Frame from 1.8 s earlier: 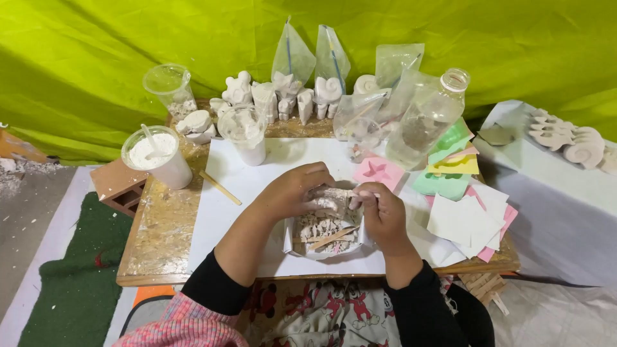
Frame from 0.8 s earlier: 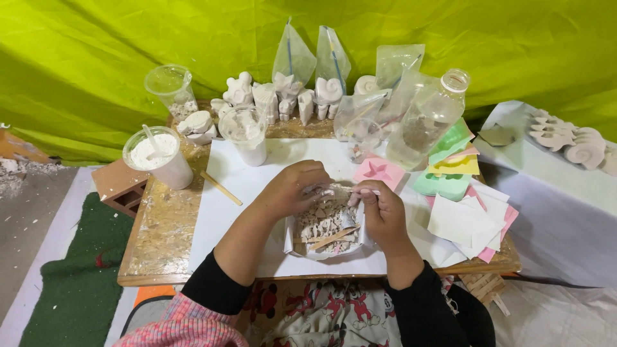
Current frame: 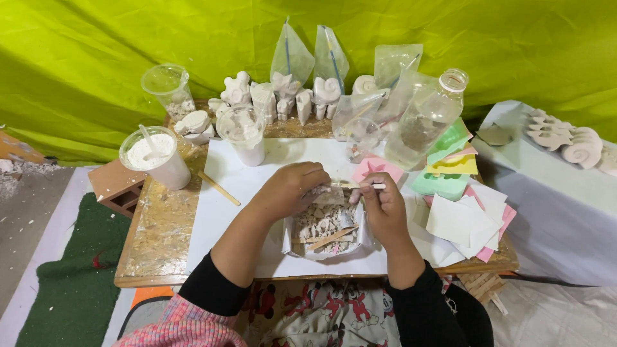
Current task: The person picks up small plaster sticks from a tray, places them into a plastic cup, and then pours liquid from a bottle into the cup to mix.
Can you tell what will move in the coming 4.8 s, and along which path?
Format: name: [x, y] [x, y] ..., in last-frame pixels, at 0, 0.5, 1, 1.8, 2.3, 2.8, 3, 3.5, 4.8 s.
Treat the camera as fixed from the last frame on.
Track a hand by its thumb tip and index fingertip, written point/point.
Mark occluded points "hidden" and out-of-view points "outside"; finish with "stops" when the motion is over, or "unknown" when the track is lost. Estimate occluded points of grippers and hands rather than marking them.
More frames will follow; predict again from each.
plaster-coated wooden stick: [355, 185] [361, 187] [361, 186] [369, 188] [369, 190] [370, 197] [371, 195] stops
left hand: [318, 190]/[325, 184] [322, 196]/[336, 193] [321, 202]/[327, 189] [317, 201]/[321, 186] [333, 195]/[334, 189] [330, 190]/[333, 189] [332, 193]/[332, 193] [329, 196]/[335, 187] [325, 193]/[341, 189]
right hand: [366, 184]/[361, 188] [374, 176]/[363, 183] [379, 175]/[369, 183] [393, 175]/[379, 182] [366, 187]/[375, 173] [346, 195]/[348, 191] [348, 194]/[349, 191] stops

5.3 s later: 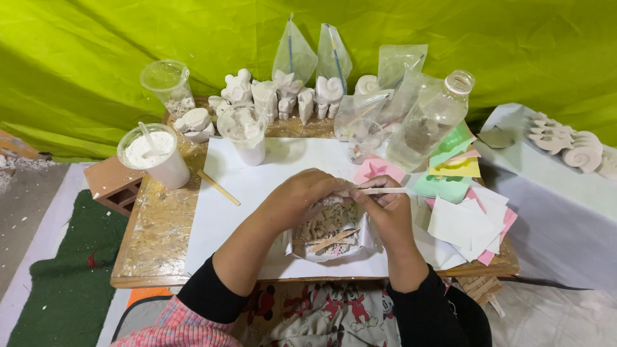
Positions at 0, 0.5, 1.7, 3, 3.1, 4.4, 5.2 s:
plaster-coated wooden stick: [377, 191] [374, 188] [374, 192] [353, 228] [354, 228] hidden hidden
left hand: [330, 203]/[346, 188] [331, 200]/[346, 195] [327, 206]/[343, 187] [334, 198]/[339, 194] [334, 196]/[338, 193] [335, 200]/[338, 194] [333, 197]/[338, 199]
right hand: [354, 190]/[360, 186] [360, 184]/[366, 180] [364, 189]/[370, 187] [345, 201]/[341, 195] [345, 200]/[342, 194] [343, 200]/[342, 196] [352, 192]/[344, 198]

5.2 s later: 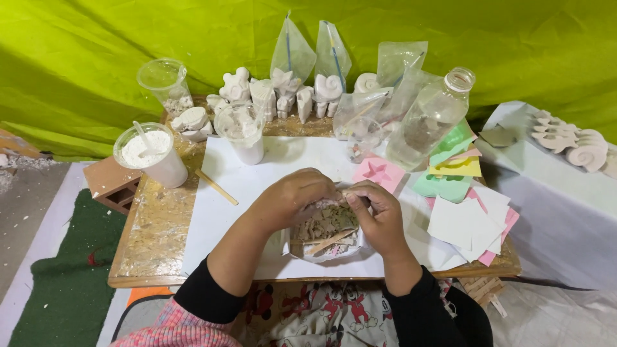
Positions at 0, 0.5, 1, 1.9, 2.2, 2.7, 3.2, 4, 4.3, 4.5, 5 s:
small crumpled clear plastic cup: [335, 196] [326, 196] [329, 196] [327, 199] [324, 195] [327, 198] [323, 200] [321, 204] [322, 204] [323, 202] [321, 196]
left hand: [330, 197]/[335, 199] [326, 205]/[330, 195] [326, 206]/[330, 197] [329, 208]/[329, 200] [324, 207]/[329, 190] [321, 210]/[328, 194] [326, 207]/[333, 195] [324, 215]/[323, 206] [328, 214]/[326, 209] [330, 213]/[328, 209] [328, 204]/[332, 187]
right hand: [350, 192]/[342, 198] [337, 202]/[338, 190] [339, 199]/[337, 198] [341, 196]/[338, 194] [345, 201]/[334, 198] [345, 201]/[350, 192] [346, 200]/[339, 205] [343, 216]/[338, 226] [345, 217]/[342, 229] [347, 218]/[343, 230] [339, 203]/[336, 195]

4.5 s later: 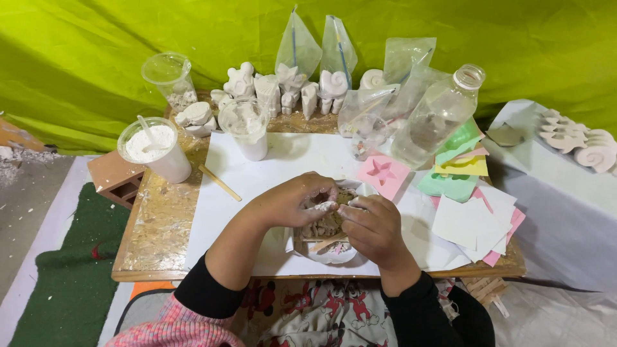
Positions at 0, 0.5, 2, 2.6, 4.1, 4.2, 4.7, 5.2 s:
small crumpled clear plastic cup: [327, 200] [325, 194] [327, 199] [326, 199] [309, 191] [310, 193] [320, 192] [345, 203]
left hand: [334, 211]/[332, 207] [332, 201]/[336, 185] [325, 208]/[334, 204] [326, 209]/[336, 203] [322, 201]/[316, 193] [323, 214]/[313, 199] [317, 209]/[330, 181] [336, 223]/[347, 190]
right hand: [350, 216]/[346, 228] [343, 201]/[340, 193] [338, 206]/[343, 203] [344, 198]/[340, 200] [336, 214]/[335, 213] [335, 216]/[339, 213] [352, 205]/[347, 209] [371, 195]/[361, 176]

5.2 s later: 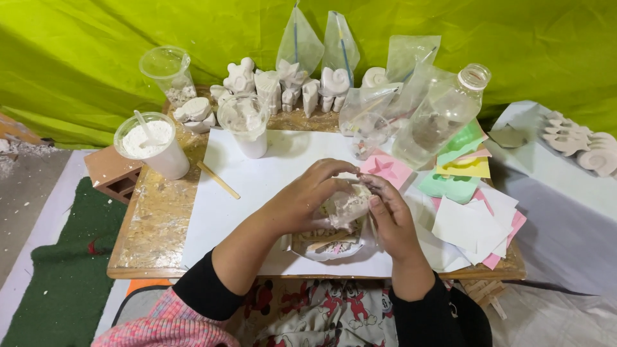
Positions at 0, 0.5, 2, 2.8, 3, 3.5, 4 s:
small crumpled clear plastic cup: [348, 203] [351, 212] [332, 202] [331, 186] [325, 180] [341, 195] [354, 192]
left hand: [338, 224]/[351, 191] [345, 240]/[353, 200] [357, 225]/[357, 202] [342, 182]/[341, 165] [338, 176]/[328, 159] [338, 180]/[350, 176] [333, 174]/[339, 170]
right hand: [374, 196]/[364, 176] [339, 216]/[347, 202] [350, 209]/[362, 195] [341, 215]/[345, 212] [352, 211]/[349, 208] [359, 206]/[361, 200] [374, 199]/[380, 197]

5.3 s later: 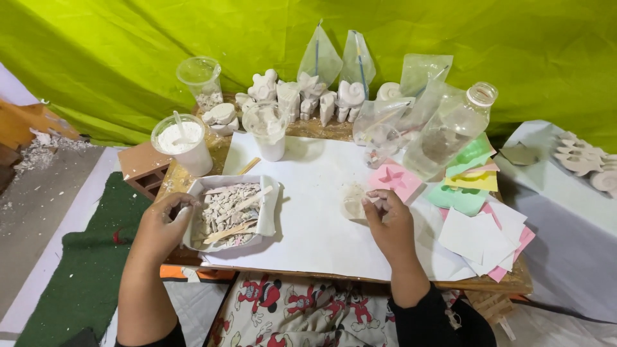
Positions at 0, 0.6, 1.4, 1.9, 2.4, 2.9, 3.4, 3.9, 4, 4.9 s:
clear plastic cup with a little plaster powder: [267, 132] [267, 132] [267, 132] [266, 124] [325, 129] [355, 141] stops
clear plastic spoon: [265, 121] [265, 121] [265, 121] [270, 120] [349, 129] [369, 145] [365, 151] [368, 157] [367, 156] [382, 149]
left hand: [187, 207]/[196, 200] [296, 224]/[306, 205] [300, 157]/[250, 134] [298, 115]/[243, 123] [347, 139]/[303, 113] [367, 154]/[340, 122] [362, 158]/[339, 120] [355, 163]/[347, 124] [356, 162]/[349, 124] [367, 162]/[344, 126]
right hand: [366, 202]/[368, 198] [386, 220]/[387, 219] [393, 229]/[395, 225] [393, 227]/[392, 212] [405, 215]/[409, 201] [384, 142]/[376, 136] [380, 156]/[372, 151] [377, 157]/[370, 154] [377, 155]/[372, 151] [420, 148]/[413, 145]

